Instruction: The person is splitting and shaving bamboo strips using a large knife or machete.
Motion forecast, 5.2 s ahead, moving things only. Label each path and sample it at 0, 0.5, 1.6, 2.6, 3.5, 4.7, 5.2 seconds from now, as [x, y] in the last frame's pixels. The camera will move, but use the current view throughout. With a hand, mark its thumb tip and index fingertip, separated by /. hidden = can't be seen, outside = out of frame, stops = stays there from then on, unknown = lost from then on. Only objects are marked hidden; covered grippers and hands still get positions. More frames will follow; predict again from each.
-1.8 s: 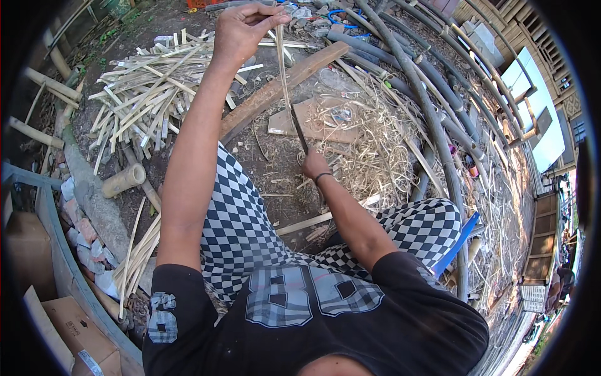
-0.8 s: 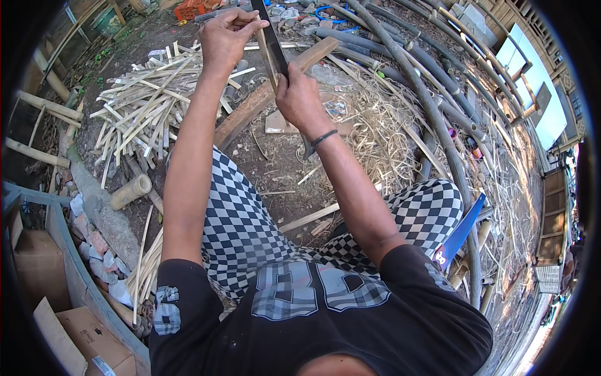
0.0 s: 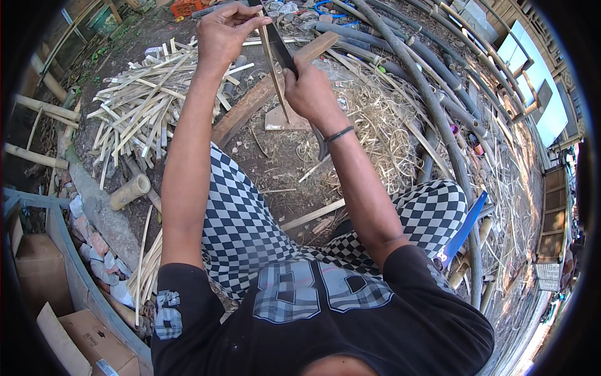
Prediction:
machete: [287, 61] [285, 65] [284, 107] [288, 113] [280, 121] [302, 71] [292, 60]
bamboo strip: [272, 71] [272, 65] [267, 66] [266, 68] [249, 75] [266, 64] [272, 66]
left hand: [265, 17]/[259, 11] [270, 14]/[259, 13] [263, 11]/[256, 7] [261, 11]/[252, 10] [244, 13]/[234, 13] [252, 13]/[247, 7] [268, 17]/[260, 7]
right hand: [288, 75]/[291, 69] [287, 81]/[292, 81] [286, 117]/[290, 116] [292, 126]/[297, 125] [289, 142]/[291, 134] [299, 80]/[303, 80] [294, 70]/[299, 66]

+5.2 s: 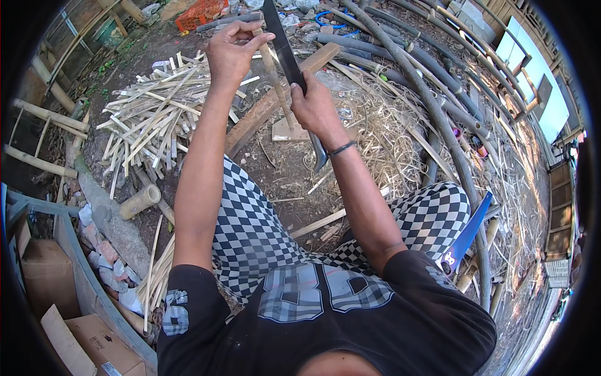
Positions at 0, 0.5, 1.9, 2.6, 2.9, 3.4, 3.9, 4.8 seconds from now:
machete: [294, 74] [293, 65] [277, 74] [277, 77] [268, 77] [253, 80] [251, 83] [279, 113]
bamboo strip: [276, 81] [284, 76] [268, 77] [267, 75] [258, 75] [248, 78] [249, 82] [247, 89]
left hand: [270, 34]/[262, 24] [281, 35]/[269, 30] [256, 34]/[244, 32] [245, 37]/[235, 37] [236, 37]/[226, 38] [223, 43]/[213, 43] [213, 43]/[205, 44] [201, 50]/[194, 52]
right hand: [296, 84]/[301, 80] [296, 78]/[301, 73] [281, 87]/[286, 84] [277, 90]/[278, 84] [272, 94]/[274, 89] [265, 103]/[267, 96] [263, 114]/[264, 103] [287, 134]/[287, 128]

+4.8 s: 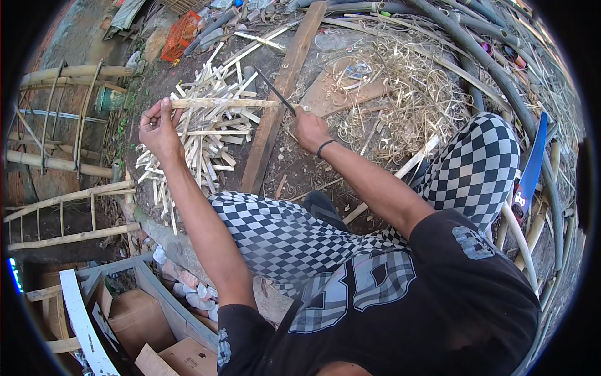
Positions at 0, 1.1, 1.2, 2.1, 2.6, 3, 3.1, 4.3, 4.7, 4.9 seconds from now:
machete: [285, 102] [326, 106] [331, 109] [262, 73] [260, 71] [283, 78] [278, 83] [259, 86] [265, 93] [282, 96]
bamboo strip: [233, 102] [249, 96] [253, 94] [247, 77] [250, 79] [260, 79] [256, 84] [237, 84] [240, 91] [235, 94]
left hand: [167, 97]/[163, 101] [176, 91]/[172, 93] [178, 88]/[174, 91] [207, 54]/[194, 44] [210, 57]/[205, 47] [219, 56]/[217, 47] [216, 56]/[215, 48] [198, 66]/[195, 58] [187, 79]/[187, 71] [183, 82]/[183, 75]
right hand: [303, 120]/[302, 113] [332, 122]/[331, 115] [333, 124]/[333, 117] [275, 88]/[280, 79] [277, 88]/[281, 82] [288, 91]/[289, 84] [286, 92]/[288, 85] [275, 101]/[276, 94] [286, 110]/[284, 102] [298, 116]/[298, 107]

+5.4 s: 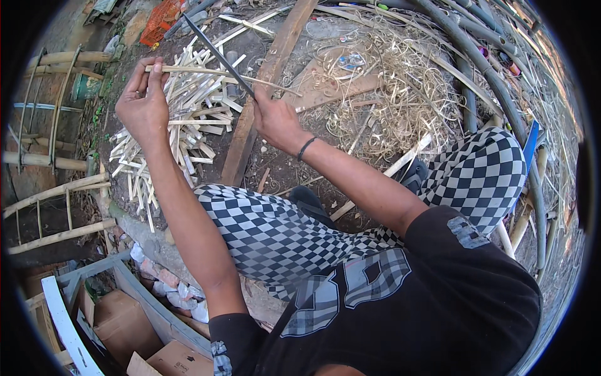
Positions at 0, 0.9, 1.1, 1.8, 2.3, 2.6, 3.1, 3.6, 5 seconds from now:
machete: [244, 86] [275, 92] [265, 92] [322, 89] [375, 1] outside outside [323, 36] [273, 86]
bamboo strip: [224, 73] [220, 79] [222, 75] [229, 54] [272, 31] [301, 38] [271, 45] [208, 52] [226, 86]
left hand: [158, 63]/[157, 58] [157, 66]/[155, 60] [156, 63]/[154, 60] [128, 90]/[128, 90] [151, 89]/[151, 89] [194, 53]/[179, 41] [215, 104]/[223, 69] [174, 54]/[182, 46] [236, 79]/[236, 80]
right hand: [264, 107]/[265, 97] [292, 116]/[292, 104] [286, 112]/[284, 101] [304, 82]/[312, 94] outside/[357, 9] [315, 6]/[326, 13] [311, 2]/[311, 18] [320, 15]/[318, 29] [284, 111]/[282, 98]

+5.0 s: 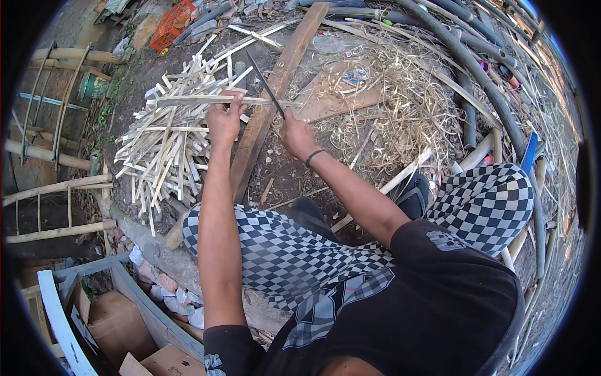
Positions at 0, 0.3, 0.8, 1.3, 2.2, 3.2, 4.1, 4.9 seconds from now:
machete: [275, 102] [263, 107] [288, 100] [277, 108] [314, 122] [251, 110] [294, 112] [295, 106]
left hand: [240, 93]/[240, 94] [233, 97]/[233, 98] [235, 93]/[235, 93] [230, 96]/[230, 97] [245, 90]/[243, 85] [239, 103]/[236, 99] [239, 97]/[236, 93] [254, 95]/[249, 92]
right hand: [285, 125]/[283, 113] [278, 126]/[275, 113] [295, 118]/[296, 111] [295, 130]/[295, 122] [319, 136]/[320, 133] [272, 126]/[272, 118] [300, 123]/[302, 116] [304, 123]/[305, 115]

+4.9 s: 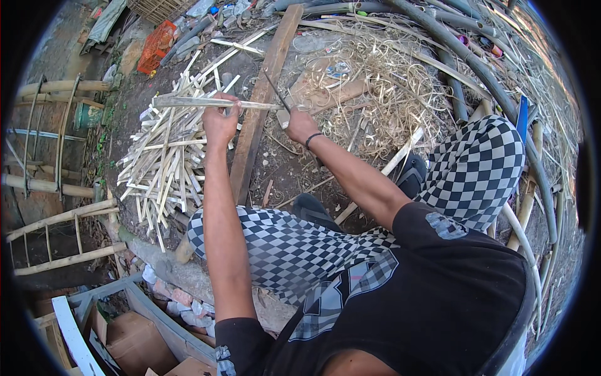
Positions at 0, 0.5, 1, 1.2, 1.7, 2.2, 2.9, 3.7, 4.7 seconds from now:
machete: [284, 102] [287, 116] [255, 105] [297, 108] [304, 116] [322, 82] outside outside outside
bamboo strip: [226, 103] [219, 102] [223, 99] [234, 91] [233, 89] [210, 79] [304, 51] [314, 42] [279, 53]
left hand: [241, 96]/[236, 94] [234, 101]/[229, 99] [237, 96]/[231, 95] [245, 90]/[238, 90] [245, 85]/[237, 85] [209, 75]/[207, 71] [259, 83]/[251, 87] [273, 32]/[298, 38] [274, 32]/[271, 15]
right hand: [294, 118]/[294, 110] [299, 127]/[298, 120] [277, 127]/[276, 116] [296, 128]/[296, 119] [314, 130]/[316, 123] [304, 70]/[307, 82] [355, 4]/[355, 19] outside [278, 14]/[291, 11]

